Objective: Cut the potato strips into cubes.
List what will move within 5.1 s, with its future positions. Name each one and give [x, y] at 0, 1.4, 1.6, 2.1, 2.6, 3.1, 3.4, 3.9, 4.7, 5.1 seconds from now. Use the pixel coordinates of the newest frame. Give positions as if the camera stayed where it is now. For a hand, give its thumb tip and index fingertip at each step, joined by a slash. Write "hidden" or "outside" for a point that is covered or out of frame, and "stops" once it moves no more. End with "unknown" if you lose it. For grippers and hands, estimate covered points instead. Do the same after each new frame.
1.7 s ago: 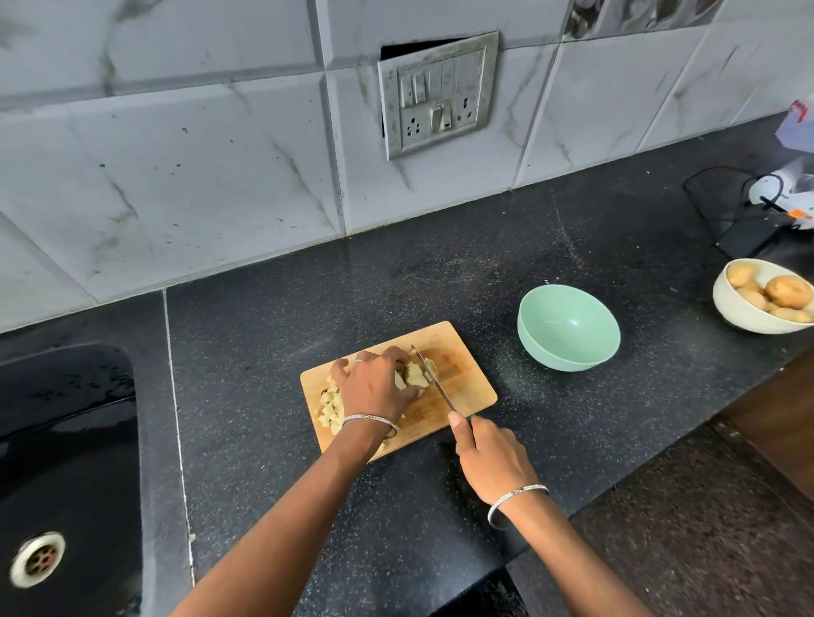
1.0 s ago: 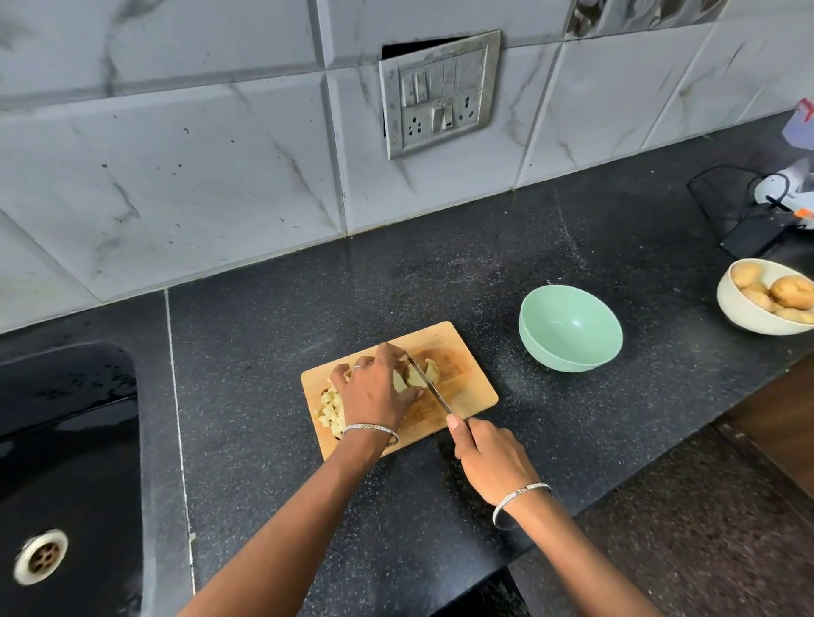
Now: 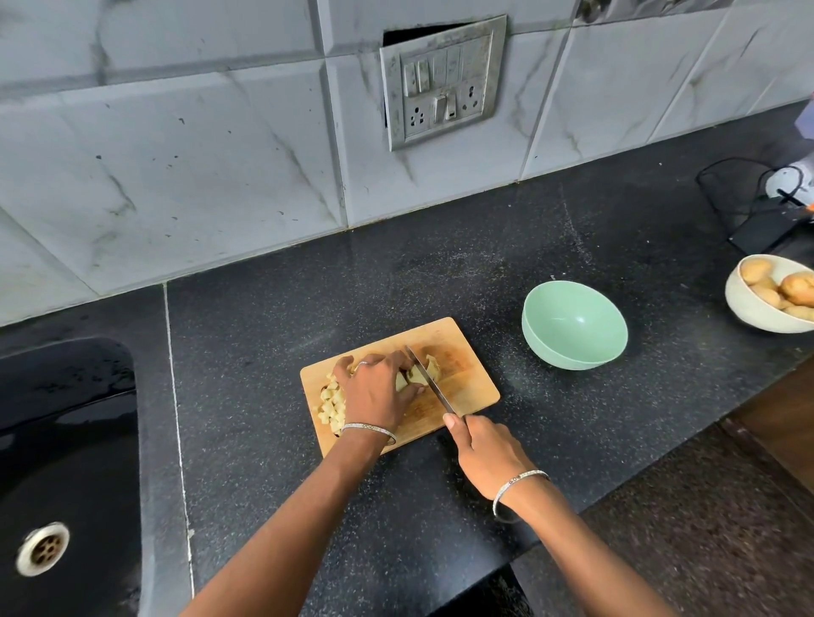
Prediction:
black-handled kitchen knife: [445, 403] [448, 410] [443, 409] [442, 409] [439, 410] [439, 416] [450, 426] [450, 408] [434, 414] [445, 411]
bunch of cut potato pieces: [410, 374] [401, 378] [400, 379] [401, 379] [402, 379] [401, 379] [396, 374] [393, 372] [392, 383] [392, 385]
left hand: [420, 381]/[408, 363] [421, 382]/[398, 361] [417, 381]/[401, 364] [411, 379]/[402, 369] [410, 377]/[403, 368] [410, 377]/[405, 368] [406, 378]/[397, 361] [405, 373]/[399, 358] [381, 352]/[383, 349] [372, 352]/[378, 363]
right hand: [449, 410]/[462, 446] [457, 418]/[469, 451] [452, 416]/[462, 446] [448, 418]/[457, 446] [439, 412]/[449, 437] [442, 421]/[457, 448] [451, 431]/[465, 457] [452, 410]/[461, 441] [439, 416]/[447, 451] [448, 418]/[458, 451]

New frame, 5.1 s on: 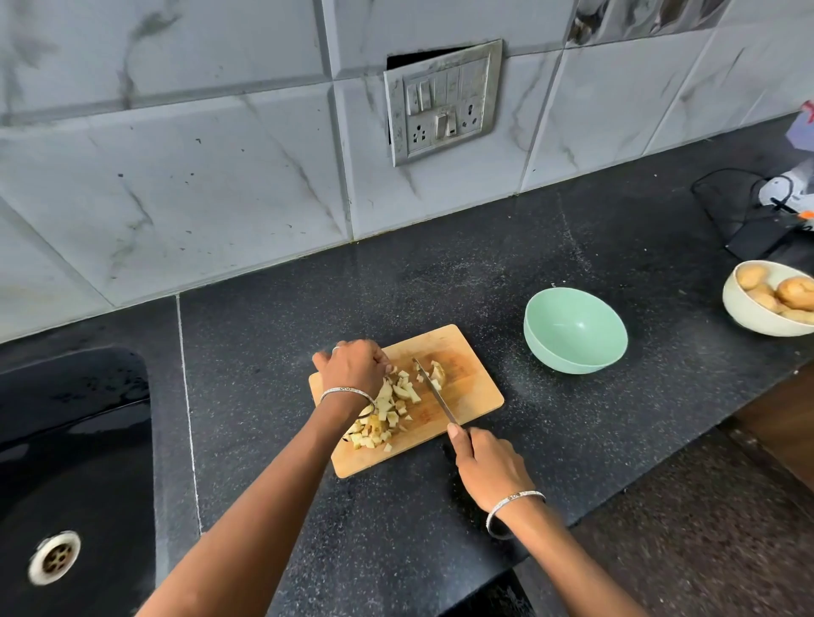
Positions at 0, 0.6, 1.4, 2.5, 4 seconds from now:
black-handled kitchen knife: [450, 415] [443, 417] [485, 404] [479, 408] [464, 433]
bunch of cut potato pieces: [398, 391] [406, 384] [434, 371] [434, 374] [415, 383]
left hand: [379, 359]/[385, 369] [411, 388]/[427, 380] [450, 378]/[444, 356] [438, 386]/[429, 377] [427, 386]/[424, 380]
right hand: [454, 421]/[464, 454] [439, 417]/[463, 448] [492, 409]/[491, 448] [487, 411]/[489, 453] [475, 448]/[485, 479]

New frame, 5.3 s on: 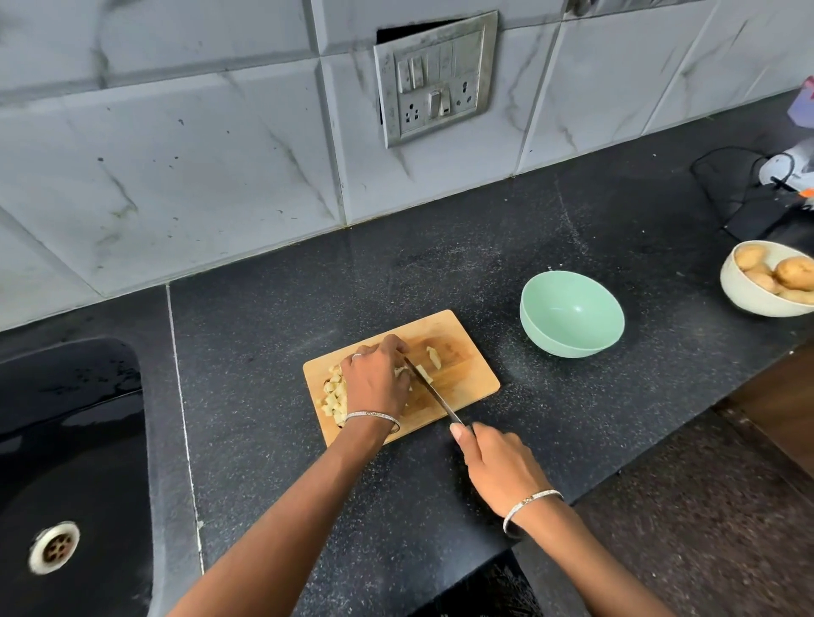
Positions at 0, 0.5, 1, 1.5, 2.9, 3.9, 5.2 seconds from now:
black-handled kitchen knife: [450, 412] [445, 418] [486, 385] [478, 391] [449, 393] [450, 399] [478, 400]
bunch of cut potato pieces: [406, 370] [414, 370] [432, 354] [423, 357] [414, 367] [414, 367] [393, 389]
left hand: [404, 370]/[406, 349] [404, 362]/[418, 345] [434, 351]/[434, 340] [437, 361]/[431, 343] [424, 363]/[419, 359] [410, 360]/[414, 357] [409, 357]/[417, 353]
right hand: [456, 422]/[470, 453] [447, 423]/[460, 453] [490, 394]/[495, 426] [482, 403]/[488, 434] [449, 398]/[460, 421] [454, 409]/[463, 433] [485, 406]/[503, 443]

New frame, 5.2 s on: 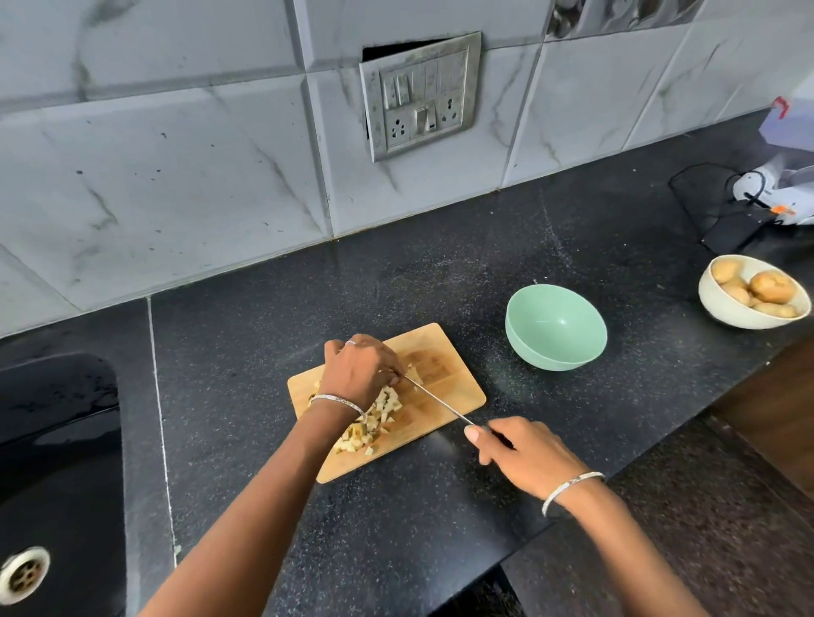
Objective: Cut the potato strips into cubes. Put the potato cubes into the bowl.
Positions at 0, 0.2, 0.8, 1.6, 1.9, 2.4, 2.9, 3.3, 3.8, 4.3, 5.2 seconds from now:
black-handled kitchen knife: [463, 417] [497, 393] [482, 368] [492, 371] stops
bunch of cut potato pieces: [379, 405] [364, 407] [364, 407] [349, 405] [365, 398] [376, 396] [367, 396] [366, 395] [370, 391] [374, 388] [389, 360]
left hand: [395, 372]/[403, 368] [392, 373]/[395, 358] [319, 384]/[335, 366] [341, 445]/[314, 383] [358, 427]/[333, 380] [369, 384]/[364, 364] [366, 436]/[323, 370] [368, 446]/[327, 372] [375, 431]/[348, 368] [384, 421]/[362, 366] [390, 392]/[383, 353]
right hand: [471, 422]/[489, 459] [502, 403]/[514, 432] [467, 388]/[476, 376] [386, 382]/[378, 375] [405, 362]/[395, 362] [415, 373]/[406, 363] [397, 421]/[418, 355] [383, 444]/[388, 360] [381, 438]/[373, 364] [383, 419]/[371, 361] [393, 391]/[386, 367]

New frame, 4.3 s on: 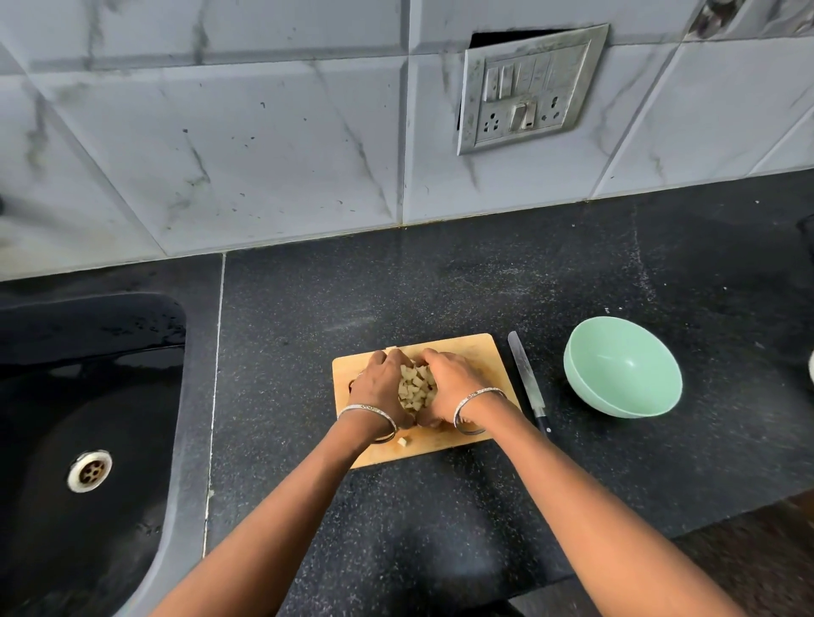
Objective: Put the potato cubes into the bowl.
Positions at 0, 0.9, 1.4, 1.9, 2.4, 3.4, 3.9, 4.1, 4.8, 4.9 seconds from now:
bunch of cut potato pieces: [413, 388] [433, 366] [474, 352] [604, 350] [601, 379] stops
bunch of potato cubes: hidden [436, 397] [436, 397] [436, 397] [436, 397] [436, 397] [407, 422] [377, 424] [353, 429] [352, 430]
left hand: [417, 424]/[406, 364] [429, 398]/[430, 357] [469, 384]/[473, 345] [583, 373]/[594, 349] [595, 347]/[593, 345] [458, 345]/[460, 334] [342, 398]/[344, 386] [340, 423]/[338, 394] [344, 434]/[345, 396] [346, 436]/[342, 399]
right hand: [416, 422]/[416, 360] [433, 399]/[430, 371] [476, 381]/[469, 357] [602, 367]/[591, 349] [619, 376]/[603, 364] [513, 401]/[509, 388] [420, 395]/[417, 391] [361, 419]/[360, 384] [351, 420]/[349, 391] [349, 422]/[353, 402]

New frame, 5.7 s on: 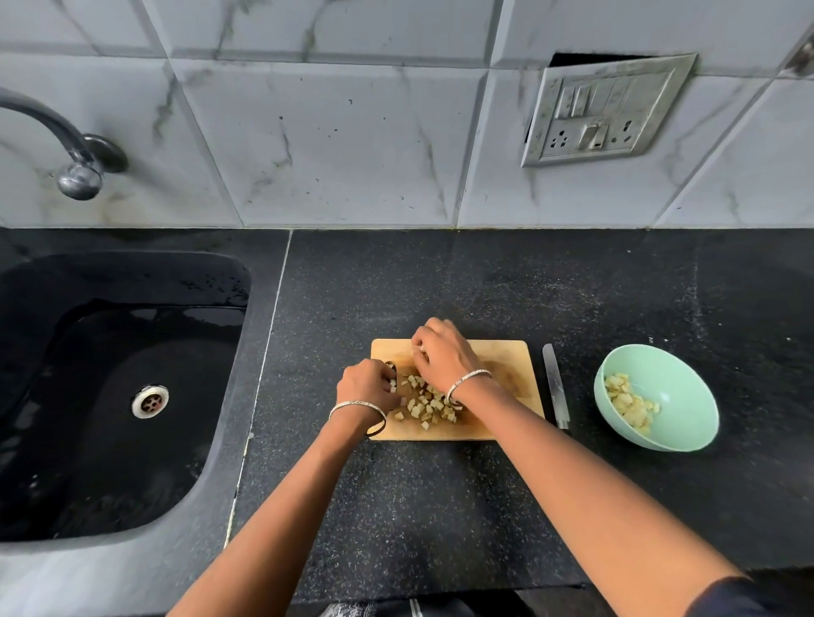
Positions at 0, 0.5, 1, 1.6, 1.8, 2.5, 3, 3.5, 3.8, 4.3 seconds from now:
bunch of potato cubes: [426, 401] [438, 387] [430, 394] [447, 395] [451, 391] [455, 382] [468, 383] [507, 371] [599, 367] [711, 390]
left hand: [405, 399]/[397, 380] [414, 404]/[398, 379] [425, 414]/[400, 374] [425, 439]/[406, 358] [432, 432]/[421, 362] [443, 422]/[436, 369] [447, 412]/[446, 372] [463, 389]/[470, 361] [534, 385]/[544, 356] [635, 404]/[643, 379]
right hand: [419, 343]/[417, 344] [468, 354]/[461, 356] [439, 382]/[437, 369] [456, 446]/[476, 368] [452, 439]/[466, 371] [442, 417]/[452, 364] [451, 416]/[453, 374] [467, 404]/[467, 376] [538, 399]/[535, 369] [637, 422]/[632, 395]

